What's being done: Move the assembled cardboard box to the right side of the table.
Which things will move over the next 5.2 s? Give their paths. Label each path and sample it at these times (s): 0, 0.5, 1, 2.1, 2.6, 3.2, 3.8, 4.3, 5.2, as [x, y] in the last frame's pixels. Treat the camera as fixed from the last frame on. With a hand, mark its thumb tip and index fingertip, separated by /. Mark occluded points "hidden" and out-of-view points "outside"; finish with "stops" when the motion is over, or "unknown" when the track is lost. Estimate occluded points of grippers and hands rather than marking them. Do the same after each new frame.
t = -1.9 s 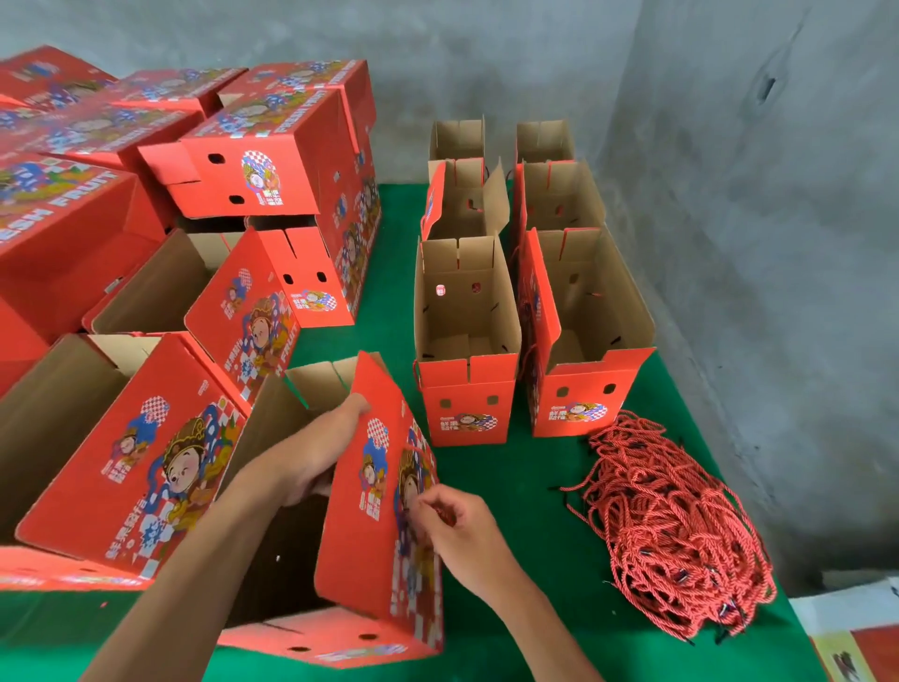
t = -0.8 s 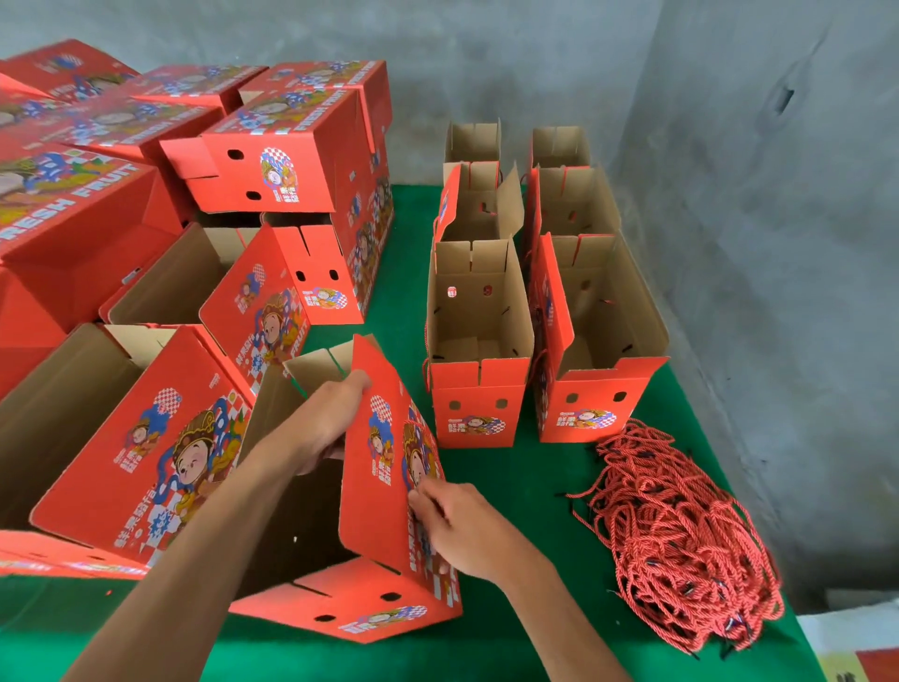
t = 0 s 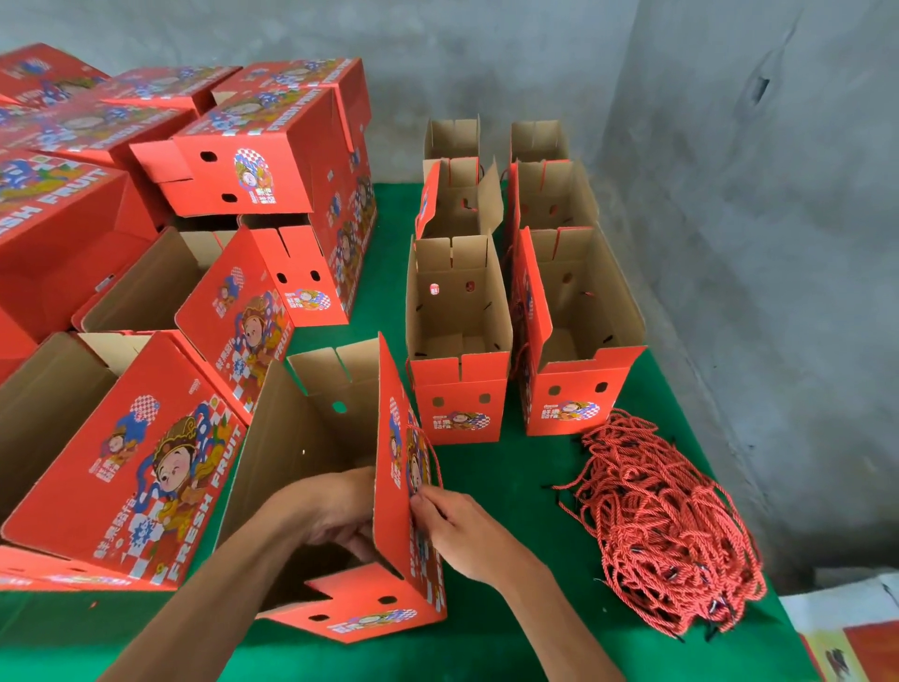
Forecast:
red cardboard fruit box: [337, 499] [351, 498] [319, 468] [261, 514] [261, 514] [261, 513] [245, 525] [245, 525] [265, 477]
short red rope: [433, 461] [433, 509] [350, 562] hidden hidden hidden hidden hidden hidden
short red rope: hidden hidden hidden [515, 481] [477, 503] [389, 433] [388, 375] [355, 383] [373, 458]
left hand: [416, 489]/[418, 506] [384, 362]/[425, 406] [305, 452]/[329, 466] [345, 452]/[356, 458] [356, 392]/[375, 445] [339, 420]/[335, 446] [380, 378]/[392, 376] [354, 390]/[344, 344] [296, 388]/[324, 421]
right hand: [407, 495]/[412, 532] [568, 501]/[558, 490] [535, 453]/[535, 467] [395, 461]/[389, 469] [375, 463]/[376, 483] [384, 398]/[393, 444] [420, 317]/[410, 311] [359, 367]/[350, 371] [361, 464]/[358, 470]

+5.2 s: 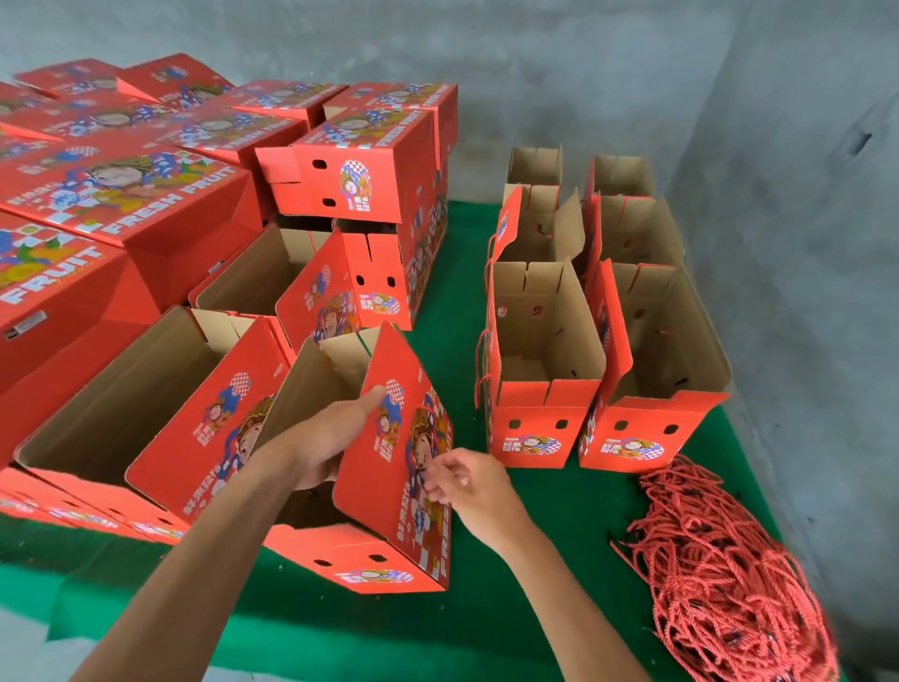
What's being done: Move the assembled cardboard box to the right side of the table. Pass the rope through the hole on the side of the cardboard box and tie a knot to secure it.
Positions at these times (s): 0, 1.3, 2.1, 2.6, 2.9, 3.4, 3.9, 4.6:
red cardboard fruit box: [358, 464] [350, 458] [401, 411] [449, 311] [446, 272] stops
red cardboard fruit box: [155, 422] [155, 422] [155, 422] [155, 422] [163, 422] [285, 474] [443, 505] [454, 514]
short red rope: [442, 464] [432, 456] [467, 393] hidden hidden hidden hidden hidden
left hand: [386, 386]/[404, 421] [412, 466]/[423, 475] [456, 392]/[477, 378] [332, 338]/[326, 316] [280, 344]/[249, 318] [344, 407]/[359, 401] [535, 477]/[548, 486] [529, 465]/[527, 469]
right hand: [431, 468]/[427, 473] [421, 478]/[422, 492] [401, 502]/[457, 435] [443, 367]/[443, 391] [414, 365]/[427, 334] [451, 426]/[452, 433] [601, 511]/[594, 496] [599, 495]/[592, 475]

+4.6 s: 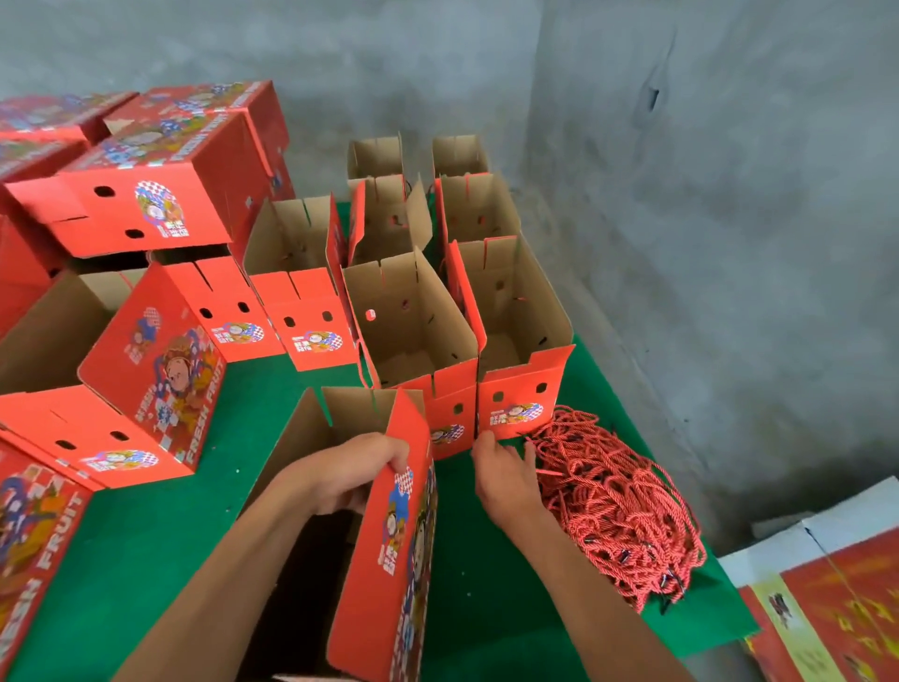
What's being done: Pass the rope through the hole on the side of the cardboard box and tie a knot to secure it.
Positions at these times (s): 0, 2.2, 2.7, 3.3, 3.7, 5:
red cardboard fruit box: [344, 541] [336, 536] [326, 520] [326, 520] [326, 520] [351, 527]
short red rope: hidden [529, 487] [467, 364] [478, 394] [463, 472] [457, 515]
left hand: [405, 468]/[410, 470] [389, 474]/[397, 481] [491, 413]/[493, 416] [477, 416]/[490, 433] [464, 421]/[454, 356] [420, 494]/[423, 538]
right hand: [491, 469]/[481, 452] [437, 465]/[446, 491] [465, 325]/[456, 341] [507, 340]/[497, 323] [483, 403]/[458, 408] [434, 584]/[433, 599]

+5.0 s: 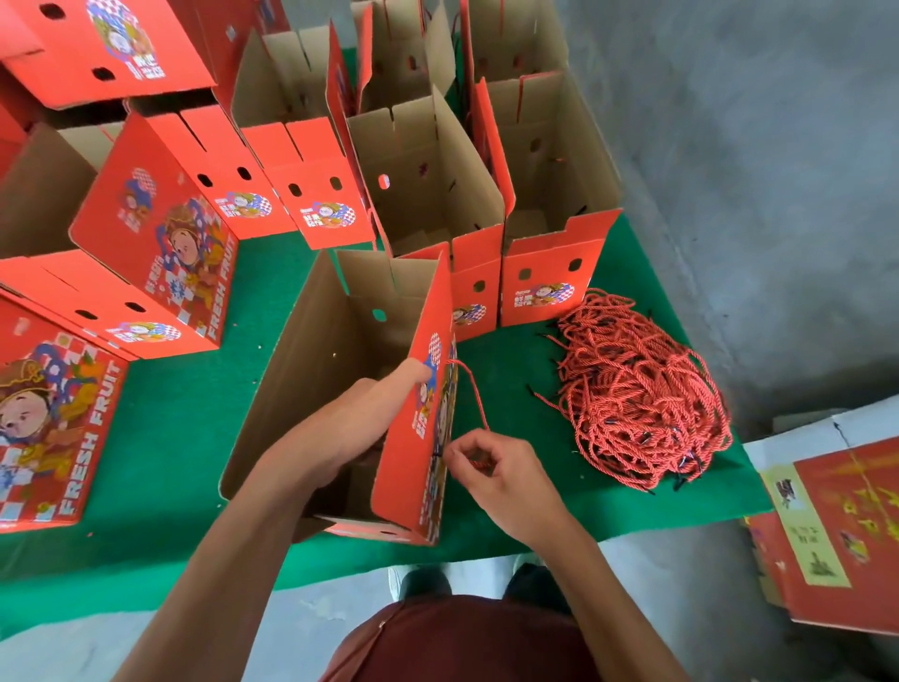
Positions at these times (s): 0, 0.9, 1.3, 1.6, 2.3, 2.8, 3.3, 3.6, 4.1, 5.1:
red cardboard fruit box: [358, 394] [350, 392] [364, 394] [327, 388] [290, 381] [254, 439] [240, 443] [246, 443] [229, 434] [213, 441]
short red rope: [473, 391] [470, 389] [455, 417] [449, 452] hidden hidden hidden hidden hidden hidden
short red rope: hidden hidden hidden hidden [544, 371] [508, 397] [498, 416] [492, 417] [385, 319] [394, 286]
left hand: [433, 366]/[437, 410] [425, 429]/[417, 443] [466, 372]/[458, 365] [362, 400]/[376, 401] [308, 280]/[291, 325] [309, 384]/[333, 392] [311, 346]/[328, 369] [307, 304]/[349, 368] [312, 362]/[311, 360] [387, 305]/[390, 302]
right hand: [448, 453]/[447, 465] [436, 436]/[454, 474] [541, 387]/[543, 382] [542, 392]/[541, 390] [467, 340]/[470, 338] [373, 354]/[379, 374] [363, 371]/[370, 389] [358, 371]/[366, 395] [384, 277]/[400, 334] [403, 238]/[364, 249]

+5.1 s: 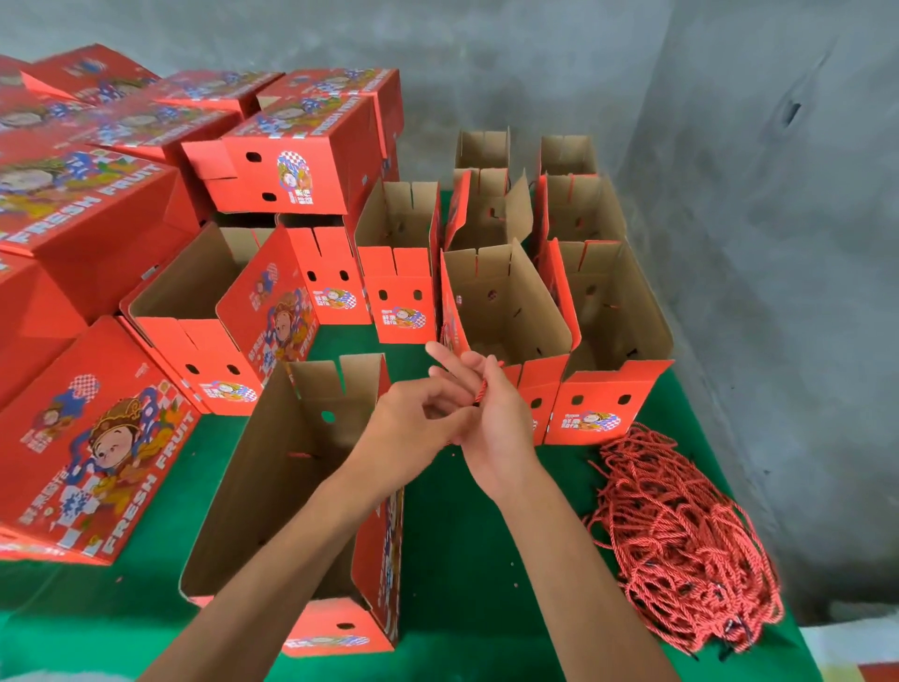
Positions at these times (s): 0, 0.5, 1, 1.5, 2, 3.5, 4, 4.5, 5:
red cardboard fruit box: [302, 506] [302, 506] [322, 500] [318, 504] [313, 504] [301, 472] [342, 405] [365, 373] [388, 322]
short red rope: [478, 397] [441, 459] [413, 509] [412, 502] [412, 497] [376, 451] hidden hidden hidden
left hand: [472, 412]/[474, 409] [436, 406]/[433, 394] [380, 426]/[387, 470] [372, 430]/[392, 476] [363, 444]/[363, 478] [367, 490]/[367, 478] [400, 396]/[391, 407] [412, 365]/[408, 390] [272, 283]/[236, 268]
right hand: [489, 358]/[457, 361] [450, 404]/[443, 412] [396, 531]/[394, 532] [402, 527]/[395, 538] [392, 525]/[387, 537] [395, 491]/[377, 494] [399, 490]/[399, 482] [395, 540]/[372, 477] [409, 445]/[388, 392]

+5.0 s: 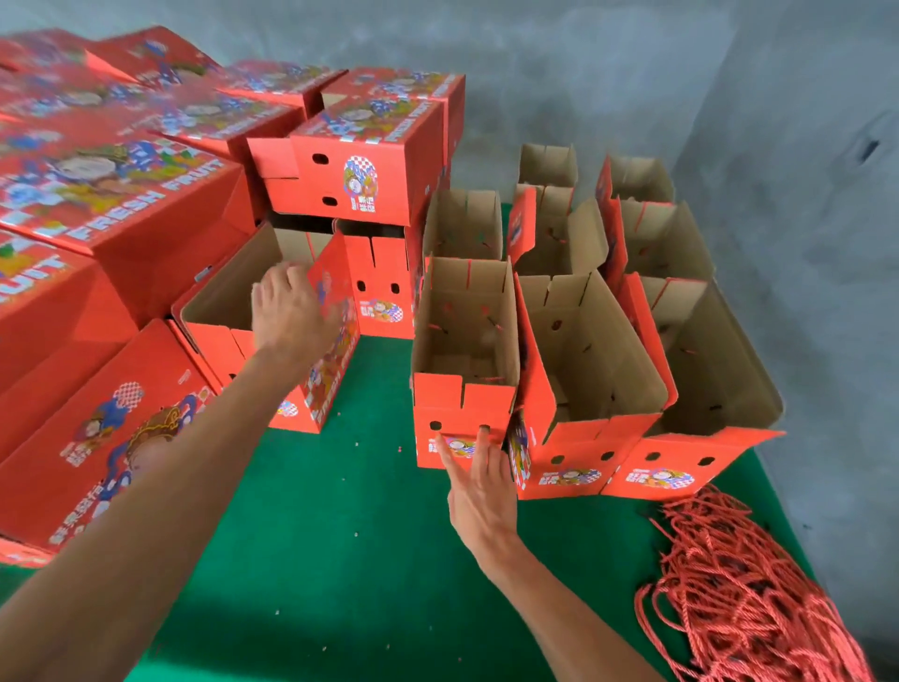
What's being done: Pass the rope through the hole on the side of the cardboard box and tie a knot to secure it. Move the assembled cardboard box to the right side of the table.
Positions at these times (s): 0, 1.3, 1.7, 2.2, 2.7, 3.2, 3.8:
red cardboard fruit box: [466, 359] [478, 307] stops
red cardboard fruit box: [274, 323] [369, 459] [440, 533] [462, 533] [453, 532] [446, 533] [430, 524]
short red rope: hidden hidden hidden [651, 622] [662, 656] [633, 645] [617, 624]
left hand: [337, 301]/[299, 280] [438, 408]/[452, 418] [515, 484]/[526, 490] [537, 485]/[531, 483] [523, 475]/[511, 484] [490, 469]/[486, 483] [448, 452]/[463, 462]
right hand: [462, 486]/[446, 426] [598, 552]/[593, 542] [642, 590]/[642, 570] [570, 525]/[565, 512] [540, 509]/[526, 512] [510, 500]/[503, 507] [492, 473]/[490, 483]

